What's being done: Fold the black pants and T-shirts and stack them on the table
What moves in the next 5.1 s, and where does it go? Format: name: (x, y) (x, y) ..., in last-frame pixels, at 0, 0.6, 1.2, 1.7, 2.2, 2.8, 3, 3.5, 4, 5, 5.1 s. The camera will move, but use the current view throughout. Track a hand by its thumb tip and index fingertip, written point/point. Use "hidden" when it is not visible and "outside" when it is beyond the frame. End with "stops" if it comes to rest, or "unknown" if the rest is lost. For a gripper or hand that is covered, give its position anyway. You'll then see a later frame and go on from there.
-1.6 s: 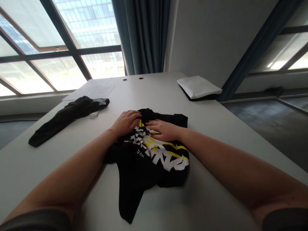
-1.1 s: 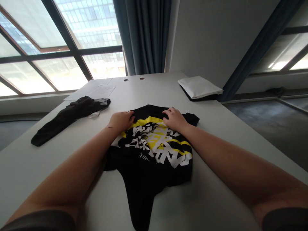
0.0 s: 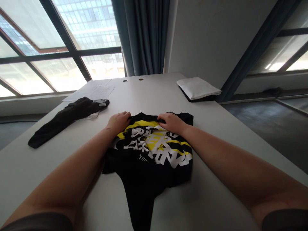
black T-shirt with white and yellow print: (149, 154) (136, 148) (141, 155) (143, 158) (138, 156) (132, 151) (134, 149) (134, 148) (137, 146) (143, 137) (144, 137)
left hand: (130, 119)/(130, 118) (134, 119)/(131, 115) (137, 112)/(142, 116) (137, 132)/(134, 128) (128, 116)/(128, 116) (123, 120)/(123, 119) (122, 118)/(122, 118) (123, 116)/(125, 112) (139, 126)/(143, 122) (141, 128)/(148, 123) (139, 124)/(144, 122)
right hand: (159, 123)/(157, 121) (165, 116)/(164, 117) (149, 132)/(146, 134) (163, 121)/(152, 114) (160, 115)/(161, 119) (161, 120)/(158, 118) (165, 107)/(163, 107) (168, 110)/(166, 108) (166, 120)/(161, 122) (159, 125)/(153, 121) (157, 125)/(153, 123)

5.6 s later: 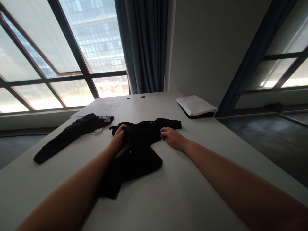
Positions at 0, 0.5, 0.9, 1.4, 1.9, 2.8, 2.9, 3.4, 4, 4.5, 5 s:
black T-shirt with white and yellow print: (136, 148) (135, 145) (134, 138) (134, 142) (137, 151) (130, 150) (130, 152) (138, 157) (138, 170) (138, 171) (140, 164)
left hand: (128, 130)/(127, 132) (108, 157)/(114, 152) (105, 150)/(113, 144) (127, 161)/(130, 148) (126, 159)/(126, 158) (113, 143)/(112, 140) (110, 140)/(109, 140) (120, 155)/(121, 161) (125, 166)/(120, 169) (125, 157)/(127, 146) (124, 151)/(125, 142)
right hand: (165, 137)/(163, 141) (166, 134)/(164, 135) (172, 128)/(169, 128) (153, 151)/(146, 144) (150, 168)/(142, 161) (142, 162)/(139, 165) (147, 158)/(143, 162) (149, 151)/(158, 151) (154, 175)/(156, 172) (148, 167)/(151, 162) (155, 142)/(152, 137)

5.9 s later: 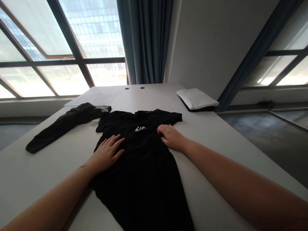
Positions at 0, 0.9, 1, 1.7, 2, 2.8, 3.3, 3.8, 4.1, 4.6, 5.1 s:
black T-shirt with white and yellow print: (140, 164) (140, 164) (141, 165) (149, 175) (150, 173) (148, 169) (146, 166) (146, 170) stops
left hand: (122, 149)/(124, 138) (121, 149)/(123, 139) (121, 150)/(123, 139) (141, 175)/(146, 154) (141, 181)/(145, 157) (138, 127)/(134, 122) (132, 125)/(131, 120) (103, 125)/(100, 127) (98, 121)/(95, 123) (113, 124)/(113, 122) (127, 131)/(127, 125)
right hand: (162, 136)/(158, 134) (160, 140)/(156, 140) (160, 141)/(157, 141) (178, 135)/(169, 136) (175, 130)/(174, 124) (179, 125)/(179, 120) (189, 115)/(187, 109) (187, 117)/(186, 108) (193, 115)/(194, 112) (190, 122)/(196, 127) (192, 122)/(194, 123)

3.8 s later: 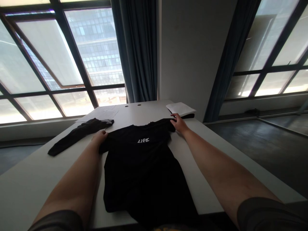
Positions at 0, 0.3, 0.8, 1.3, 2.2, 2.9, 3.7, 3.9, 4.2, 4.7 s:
left hand: (109, 132)/(106, 134) (105, 129)/(103, 131) (117, 130)/(117, 129) (127, 135)/(127, 132) (127, 136)/(127, 132) (127, 136)/(127, 132) (127, 136)/(127, 132) (127, 136)/(127, 132) (125, 134)/(123, 131) (125, 134)/(123, 132)
right hand: (171, 121)/(170, 116) (176, 120)/(177, 118) (175, 126)/(180, 130) (175, 125)/(177, 126) (179, 126)/(181, 123) (164, 133)/(163, 129) (169, 130)/(168, 130) (167, 132)/(164, 131) (165, 134)/(162, 130) (169, 130)/(168, 130)

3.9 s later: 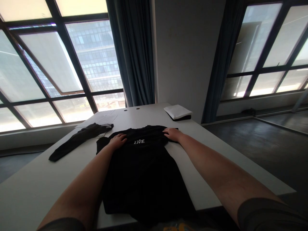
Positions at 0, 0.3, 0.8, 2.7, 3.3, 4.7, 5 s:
left hand: (126, 139)/(126, 135) (125, 137)/(122, 135) (124, 138)/(122, 135) (110, 139)/(108, 139) (115, 139)/(112, 136) (117, 143)/(117, 140) unknown
right hand: (165, 134)/(162, 133) (163, 136)/(160, 132) (167, 132)/(166, 132) (166, 134)/(162, 131) (164, 135)/(163, 130) (160, 141)/(157, 137) (172, 141)/(168, 137)

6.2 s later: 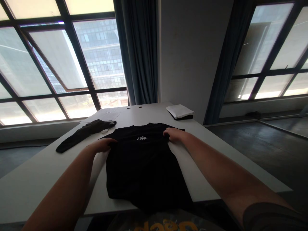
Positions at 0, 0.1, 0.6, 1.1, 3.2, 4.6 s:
black T-shirt with white and yellow print: (143, 162) (144, 161) (144, 159) (145, 153) (145, 157) (148, 157)
right hand: (171, 139)/(164, 137) (171, 137)/(164, 137) (169, 131)/(164, 131) (168, 128)/(165, 125) unknown

